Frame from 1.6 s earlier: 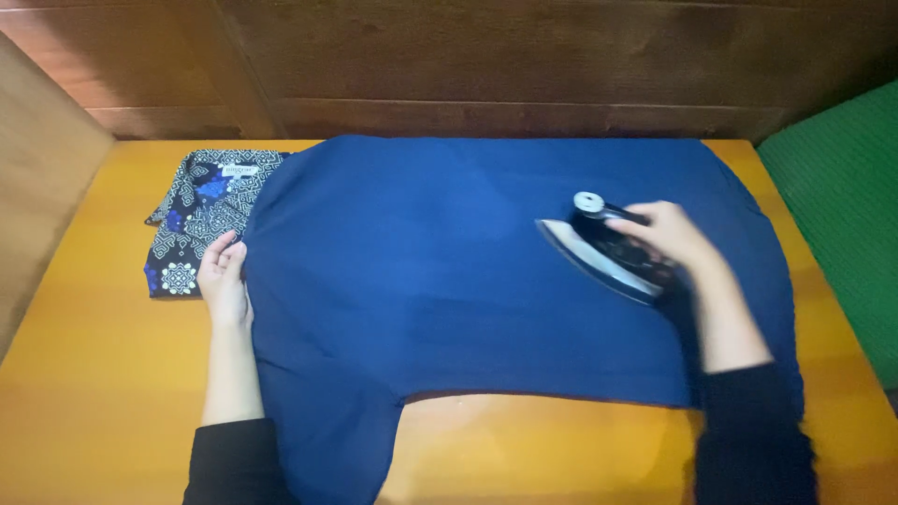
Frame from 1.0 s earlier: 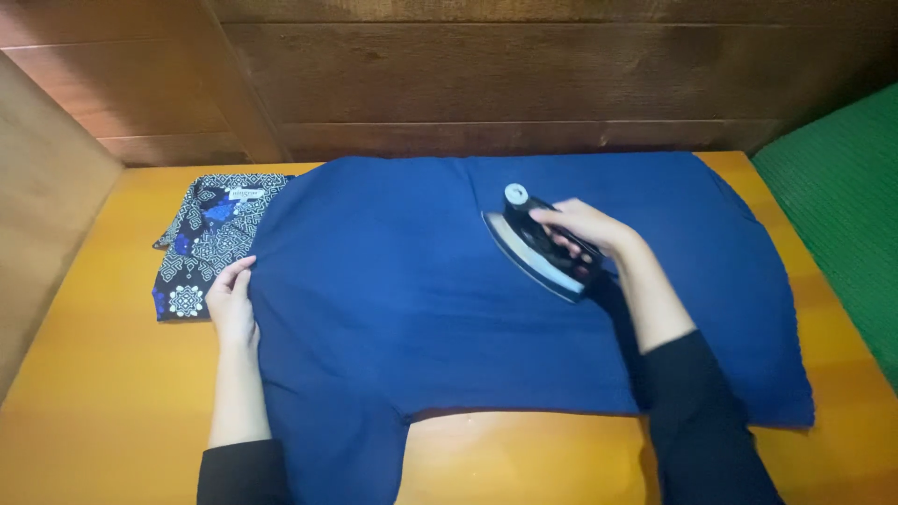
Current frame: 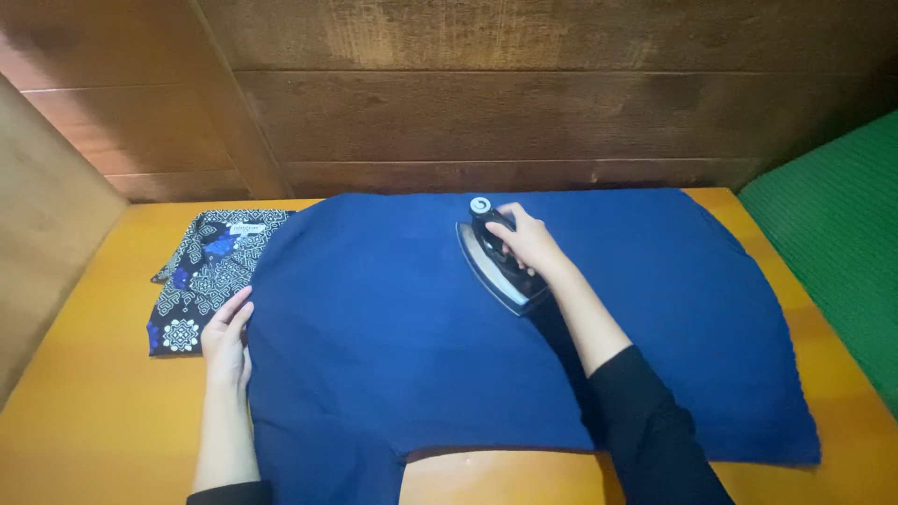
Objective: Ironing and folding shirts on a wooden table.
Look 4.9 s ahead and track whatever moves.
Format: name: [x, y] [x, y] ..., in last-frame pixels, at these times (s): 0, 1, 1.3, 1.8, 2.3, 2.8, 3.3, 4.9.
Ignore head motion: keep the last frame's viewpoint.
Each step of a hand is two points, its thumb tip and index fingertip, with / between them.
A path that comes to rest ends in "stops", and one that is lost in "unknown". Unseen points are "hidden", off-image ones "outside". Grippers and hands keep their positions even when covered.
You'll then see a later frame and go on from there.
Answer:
black electric iron: [501, 262] [663, 282] [577, 304] [488, 292] [539, 406] [438, 405] [424, 415] [806, 459]
left hand: [250, 307]/[243, 289] [245, 305]/[243, 285] [249, 303]/[242, 284] [247, 304]/[240, 286] [249, 309]/[241, 292] [258, 311]/[250, 294] [275, 421]/[235, 396] outside
right hand: [489, 225]/[497, 215] [671, 238]/[666, 212] [588, 269]/[567, 244] [483, 256]/[469, 233] [557, 350]/[529, 326] [437, 356]/[412, 330] [430, 368]/[404, 339] [644, 432]/[642, 381]

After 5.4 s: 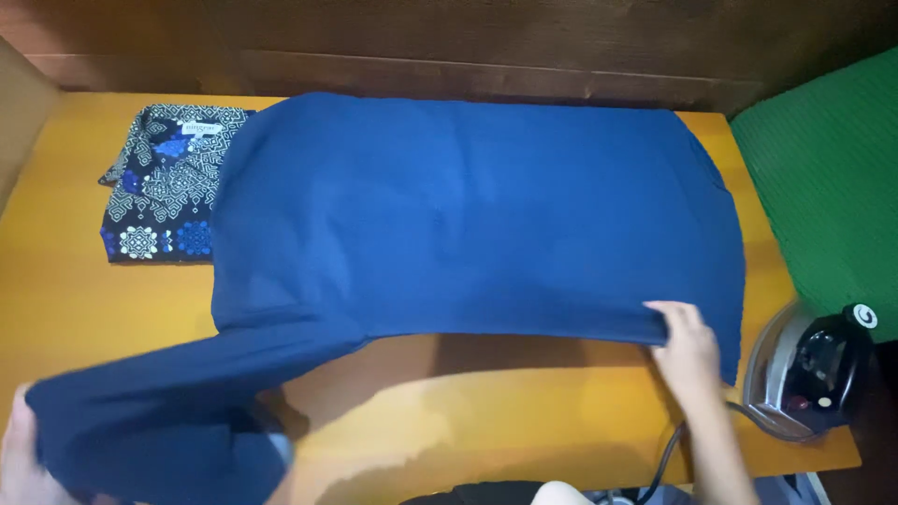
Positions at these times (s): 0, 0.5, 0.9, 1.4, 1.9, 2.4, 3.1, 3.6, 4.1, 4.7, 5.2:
blue long-sleeved shirt: [460, 231] [453, 189] [469, 169] [461, 163] [454, 175] [452, 244] [454, 245] [454, 241] [450, 241] [442, 241] [429, 239]
right hand: [655, 339]/[651, 305] [746, 240]/[739, 230] [685, 199]/[711, 194] [718, 224]/[740, 194] [774, 235]/[796, 197] [739, 309]/[749, 281] [662, 261]/[676, 240] [660, 261]/[671, 240] [658, 257]/[668, 237] [582, 279]/[579, 243] [549, 278]/[554, 236]

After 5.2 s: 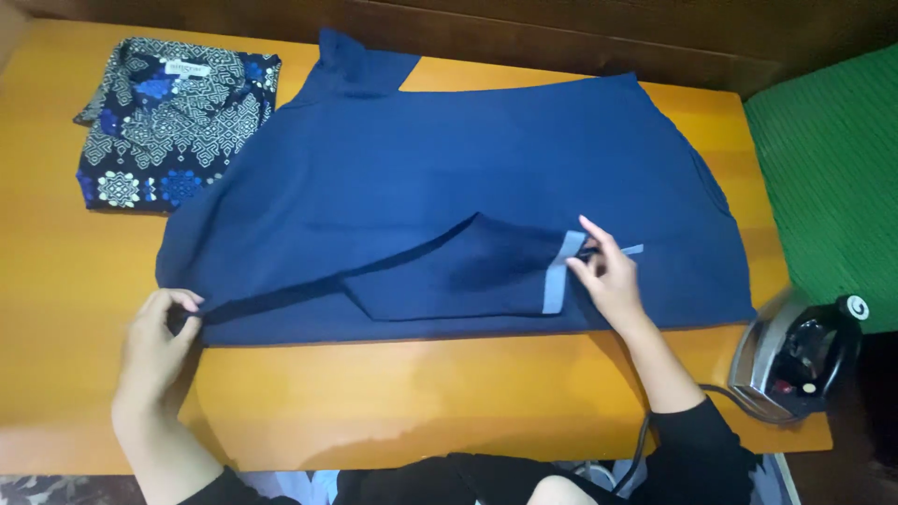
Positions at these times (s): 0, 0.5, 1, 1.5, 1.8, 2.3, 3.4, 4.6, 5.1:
left hand: [192, 321]/[193, 311] [190, 319]/[193, 318] [192, 335]/[191, 312] [186, 336]/[192, 327] [196, 342]/[208, 345] [316, 256]/[336, 241] [371, 226]/[361, 209] [174, 344]/[180, 330] [151, 241]/[144, 225]
right hand: [569, 265]/[580, 222] [596, 267]/[599, 258] [611, 273]/[605, 260] [611, 289]/[630, 241] [603, 302]/[577, 285] [598, 285]/[585, 268] [616, 250]/[602, 232] [706, 239]/[710, 233] [675, 212]/[690, 191]

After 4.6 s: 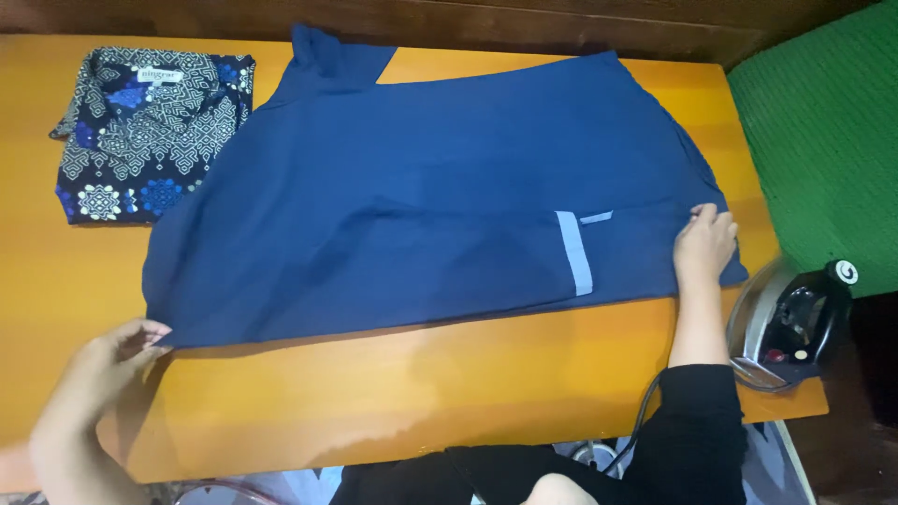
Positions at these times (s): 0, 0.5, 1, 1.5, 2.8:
blue long-sleeved shirt: [443, 203] [445, 204] [445, 204] [445, 198] [440, 232]
left hand: [161, 355]/[167, 340] [129, 252]/[121, 235] [269, 98]/[237, 65] [314, 123]/[334, 126] [159, 225]/[155, 206]
right hand: [693, 219]/[697, 212] [660, 193]/[675, 172] [531, 110]/[519, 78] [460, 109]/[437, 51] [704, 223]/[705, 202]

